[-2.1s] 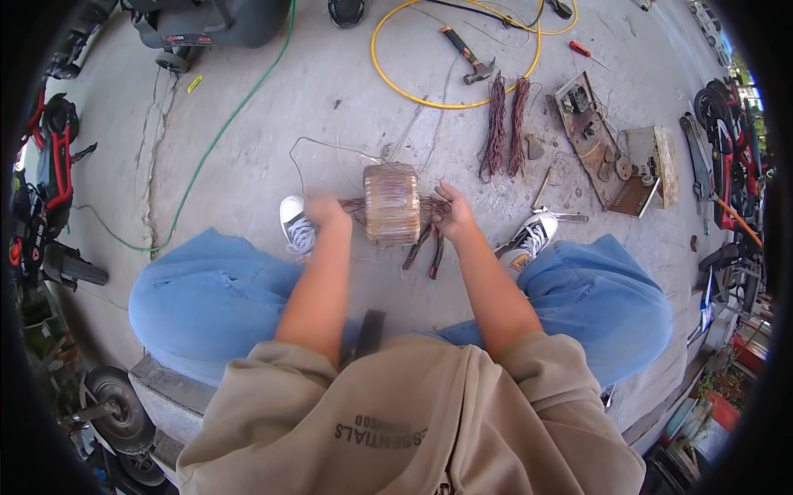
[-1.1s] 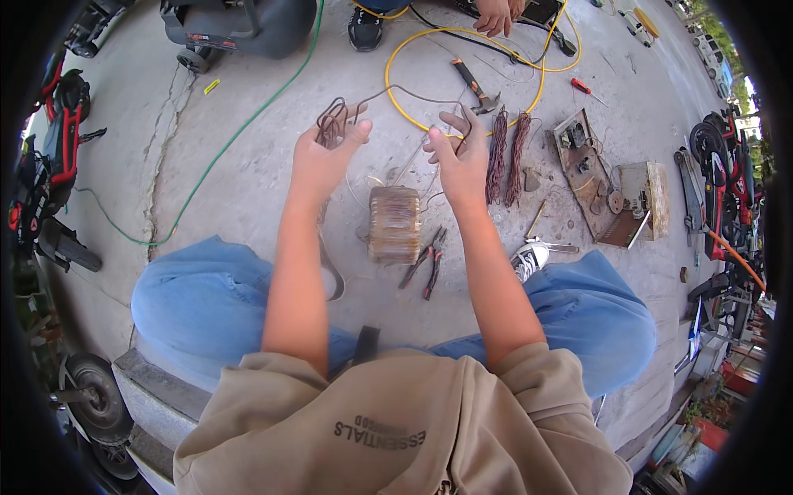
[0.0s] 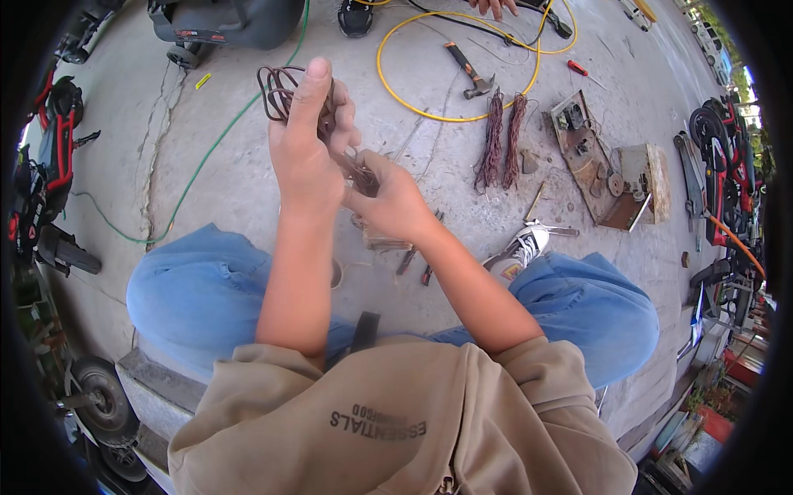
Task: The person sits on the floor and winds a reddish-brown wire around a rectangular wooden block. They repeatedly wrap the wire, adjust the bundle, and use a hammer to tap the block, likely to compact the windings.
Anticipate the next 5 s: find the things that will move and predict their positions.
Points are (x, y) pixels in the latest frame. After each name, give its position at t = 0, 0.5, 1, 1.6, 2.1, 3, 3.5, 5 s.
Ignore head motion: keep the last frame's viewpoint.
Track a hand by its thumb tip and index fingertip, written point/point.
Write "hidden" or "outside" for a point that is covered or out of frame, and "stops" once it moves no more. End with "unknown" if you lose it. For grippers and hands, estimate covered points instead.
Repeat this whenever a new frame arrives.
reddish-brown copper wire bundle: (332, 139) (384, 138) (511, 152) (432, 205) (361, 212) (285, 153) (337, 153) (473, 205)
left hand: (307, 54)/(334, 109) (375, 74)/(394, 135) (358, 119)/(357, 117) (331, 176)/(344, 183) (322, 188)/(343, 196) (226, 77)/(234, 89) (309, 62)/(315, 141) (356, 205)/(358, 204)
right hand: (333, 195)/(347, 178) (385, 171)/(394, 175) (477, 149)/(474, 173) (451, 187)/(444, 196) (418, 193)/(413, 203) (347, 193)/(343, 168) (344, 184)/(350, 183) (459, 191)/(457, 201)

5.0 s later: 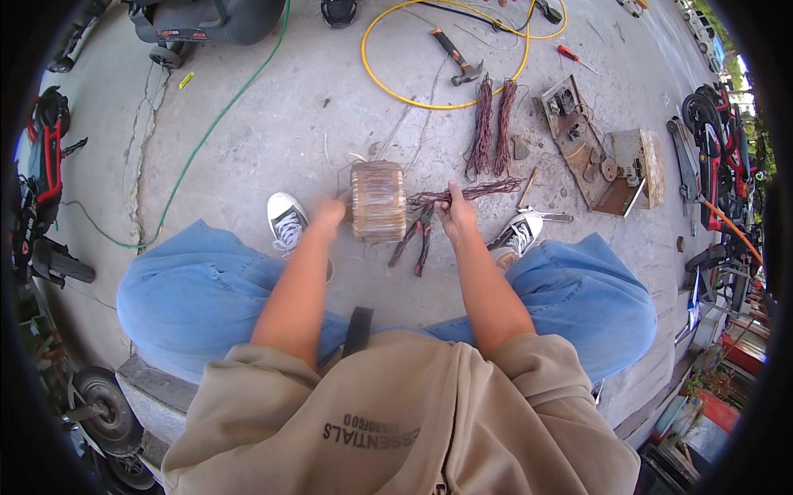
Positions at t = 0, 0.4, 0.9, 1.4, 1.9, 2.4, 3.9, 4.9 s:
reddish-brown copper wire bundle: (463, 193) (423, 195) (345, 202) (271, 155) (301, 150) (343, 165) (493, 188) (430, 191)
left hand: (344, 197)/(347, 196) (302, 163)/(296, 163) (299, 179)/(313, 186) (241, 90)/(245, 115) (254, 67)/(283, 116) (246, 94)/(281, 147) (344, 190)/(341, 182) (321, 158)/(313, 176)
right hand: (449, 179)/(447, 189) (453, 178)/(454, 186) (416, 183)/(407, 194) (381, 129)/(381, 119) (311, 203)/(318, 153) (356, 177)/(358, 170) (475, 171)/(465, 178) (452, 173)/(449, 183)

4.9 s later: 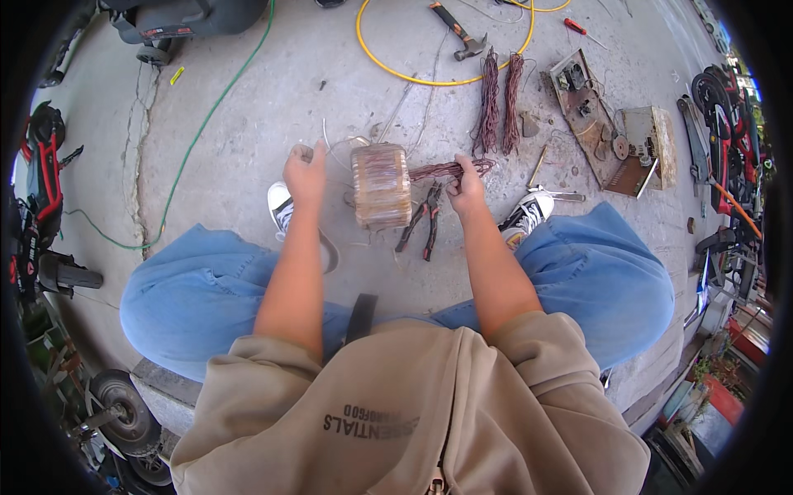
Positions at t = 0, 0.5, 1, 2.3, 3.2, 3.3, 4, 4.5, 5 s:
reddish-brown copper wire bundle: (436, 171) (415, 181) (298, 159) (488, 92) (481, 136) (476, 126) (459, 141) (463, 154) (428, 174)
left hand: (320, 142)/(313, 161) (311, 165)/(328, 172) (277, 96)/(278, 103) (468, 76)/(444, 36) (358, 177)/(364, 178) (356, 178)/(361, 179) (347, 181)/(345, 178) (332, 164)/(330, 158) (326, 130)/(310, 125)
right hand: (459, 152)/(457, 163) (415, 167)/(401, 173) (419, 120)/(434, 110) (443, 97)/(463, 104) (449, 140)/(445, 148) (437, 143)/(439, 155) (423, 150)/(416, 166) (425, 163)/(429, 157) (442, 159)/(444, 164)

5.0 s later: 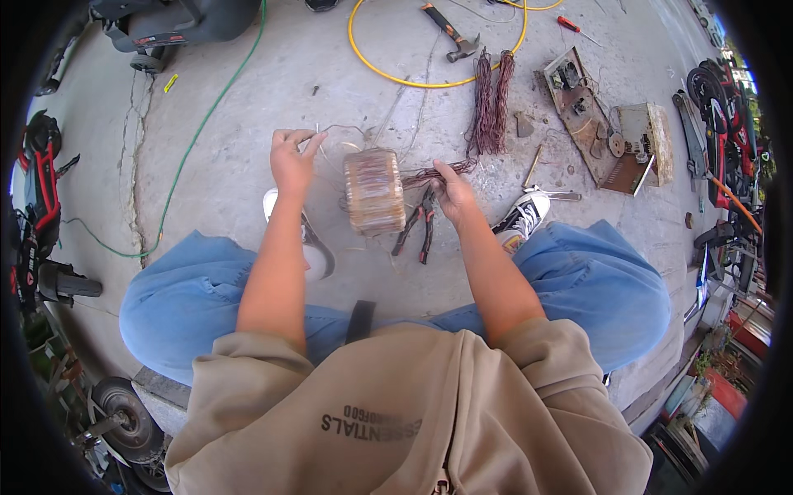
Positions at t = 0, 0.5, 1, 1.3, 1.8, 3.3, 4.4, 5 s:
reddish-brown copper wire bundle: (424, 177) (410, 190) (264, 156) (271, 120) (354, 81) (495, 139) (457, 167) (420, 174)
left hand: (321, 135)/(304, 130) (297, 175)/(304, 183) (236, 107)/(232, 114) (315, 94)/(290, 81) outside/(352, 23) (351, 185)/(356, 179) (335, 181)/(331, 175) (303, 149)/(285, 153)
right hand: (437, 162)/(440, 166) (412, 174)/(407, 180) (372, 149)/(387, 110) (374, 125)/(385, 51) (338, 135)/(353, 118) (466, 133)/(456, 145) (436, 160)/(440, 164) (446, 157)/(438, 166)

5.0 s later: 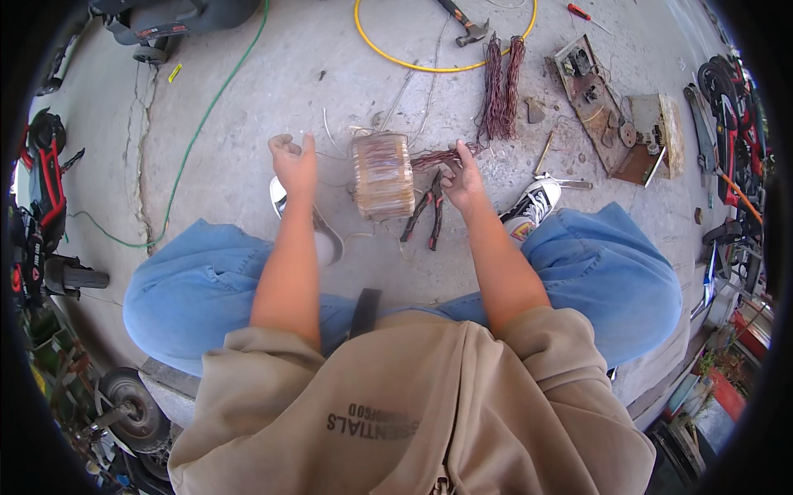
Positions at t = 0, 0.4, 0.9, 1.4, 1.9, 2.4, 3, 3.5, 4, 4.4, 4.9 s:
reddish-brown copper wire bundle: (429, 160) (349, 190) (334, 181) (291, 170) (329, 172) (338, 163) (327, 121) (393, 90) (451, 79) (453, 87) (414, 59)
left hand: (309, 135)/(291, 139) (282, 147)/(281, 155) (319, 165)/(322, 168) (296, 138)/(295, 137) (346, 150)/(340, 140) (337, 133)/(338, 140) (355, 95)/(337, 84) (435, 82)/(396, 60) (504, 111)/(502, 79) (508, 101)/(480, 111) (448, 13)/(418, 66)
right hand: (455, 143)/(447, 151) (416, 155)/(407, 161) (406, 158)/(400, 159) (384, 125)/(382, 118) (369, 134)/(374, 133) (367, 131)/(373, 130) (424, 111)/(425, 119) (366, 155)/(379, 99) (403, 123)/(409, 115) (384, 126)/(392, 117) (384, 108)/(388, 114)

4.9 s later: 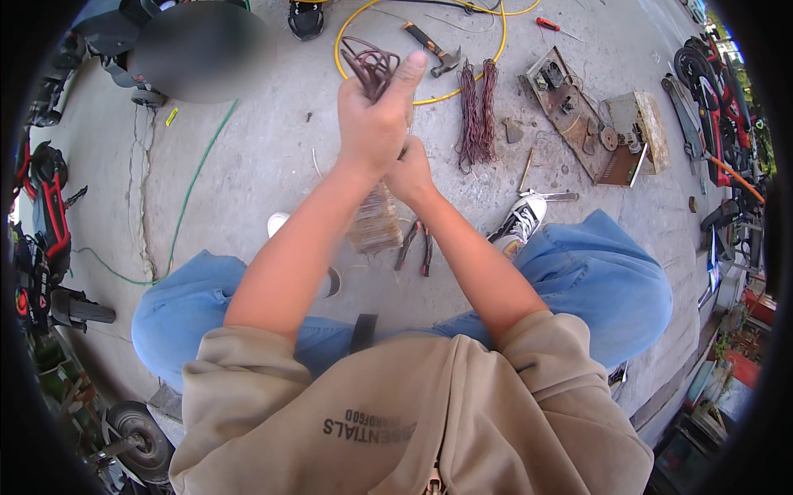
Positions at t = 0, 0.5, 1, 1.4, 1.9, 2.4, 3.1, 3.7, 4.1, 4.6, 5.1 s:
wire-wound toroidal transformer core: (373, 218) (373, 218) (362, 208) (369, 206) (359, 219) (350, 222) (345, 215) (367, 209) (373, 216) (394, 185) (371, 191)
reddish-brown copper wire bundle: (384, 99) (496, 120) (473, 129) (472, 127) (428, 121) (430, 144) (433, 120) (449, 131) (467, 146) (479, 118) (492, 154)
left hand: (405, 55)/(384, 107) (425, 91)/(406, 79) (340, 204)/(344, 199) (327, 186)/(345, 189) (325, 198)/(334, 203) (305, 198)/(325, 202) (298, 194)/(321, 196) (333, 180)/(346, 182) (353, 203)/(354, 198) (390, 198)/(362, 161) (358, 191)/(337, 180)
right hand: (364, 146)/(369, 151) (452, 123)/(454, 145) (438, 144)/(434, 163) (436, 134)/(429, 155) (400, 147)/(404, 172) (398, 169)/(396, 190) (397, 131)/(399, 160) (415, 147)/(413, 165) (438, 147)/(432, 164) (456, 114)/(449, 130) (460, 156)/(451, 173)

